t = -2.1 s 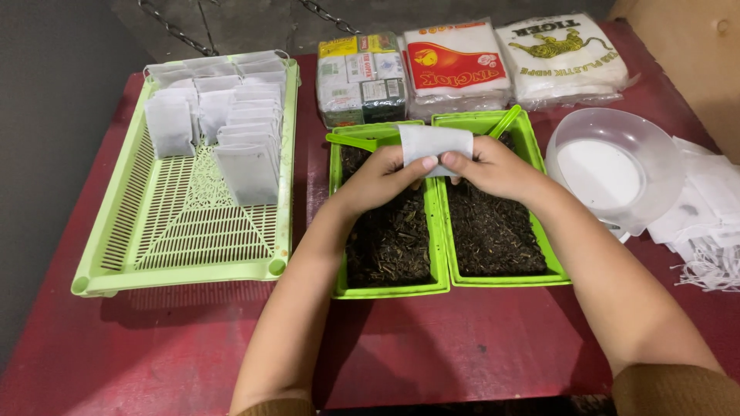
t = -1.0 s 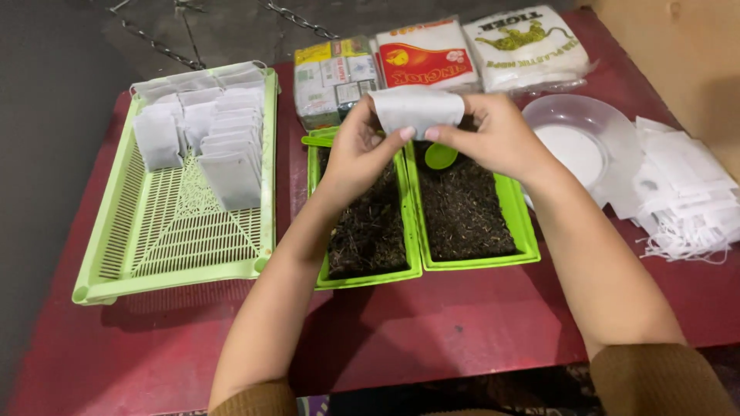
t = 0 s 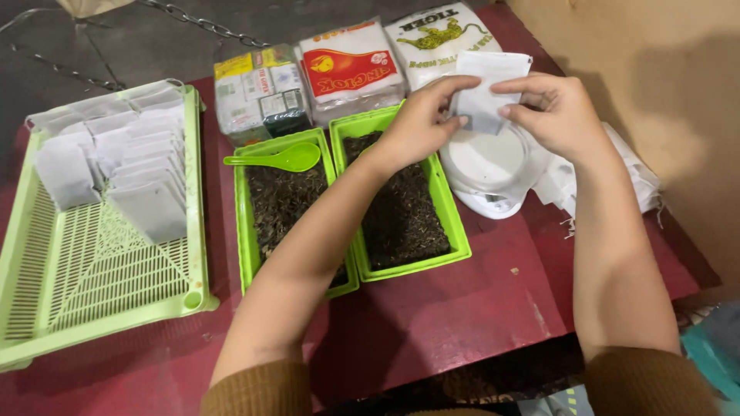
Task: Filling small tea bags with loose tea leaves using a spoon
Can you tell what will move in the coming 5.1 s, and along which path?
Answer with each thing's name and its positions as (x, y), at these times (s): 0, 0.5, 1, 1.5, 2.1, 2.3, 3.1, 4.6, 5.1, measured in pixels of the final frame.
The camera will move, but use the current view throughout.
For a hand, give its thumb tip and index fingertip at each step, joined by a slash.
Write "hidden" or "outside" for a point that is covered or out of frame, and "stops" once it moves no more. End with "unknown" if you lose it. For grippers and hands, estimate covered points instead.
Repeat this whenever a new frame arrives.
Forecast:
filled white tea bag: (488, 90) (489, 98) (490, 100) (494, 100) (497, 101) (497, 100) (487, 97) (185, 210) (120, 225)
left hand: (462, 121)/(480, 80) (458, 119)/(480, 90) (460, 129)/(481, 100) (485, 109)/(477, 90) (475, 93)/(480, 82) (476, 93)/(478, 82) (474, 101)/(462, 53) (166, 217)/(169, 188) (88, 202)/(92, 194)
right hand: (498, 112)/(493, 90) (512, 118)/(498, 98) (513, 117)/(499, 100) (524, 101)/(520, 82) (532, 94)/(533, 74) (530, 95)/(531, 76) (524, 89)/(517, 77) (195, 181)/(191, 179) (135, 197)/(119, 191)

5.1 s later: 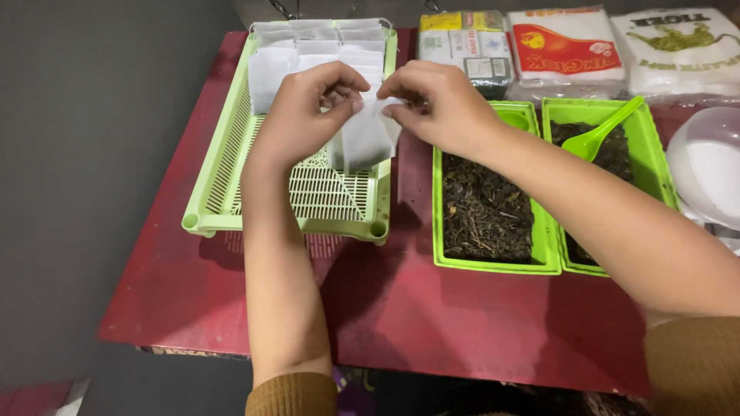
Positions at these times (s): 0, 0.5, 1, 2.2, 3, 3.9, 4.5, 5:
filled white tea bag: (368, 133) (347, 139) (343, 148) (347, 148) (357, 145) stops
left hand: (356, 102)/(366, 95) (323, 111)/(344, 115) (314, 120)/(322, 131) (314, 130)/(334, 126) (350, 129)/(370, 110) outside outside outside
right hand: (388, 110)/(381, 100) (367, 133)/(366, 123) (355, 136)/(362, 131) (357, 131)/(361, 134) (453, 107)/(448, 99) outside outside outside

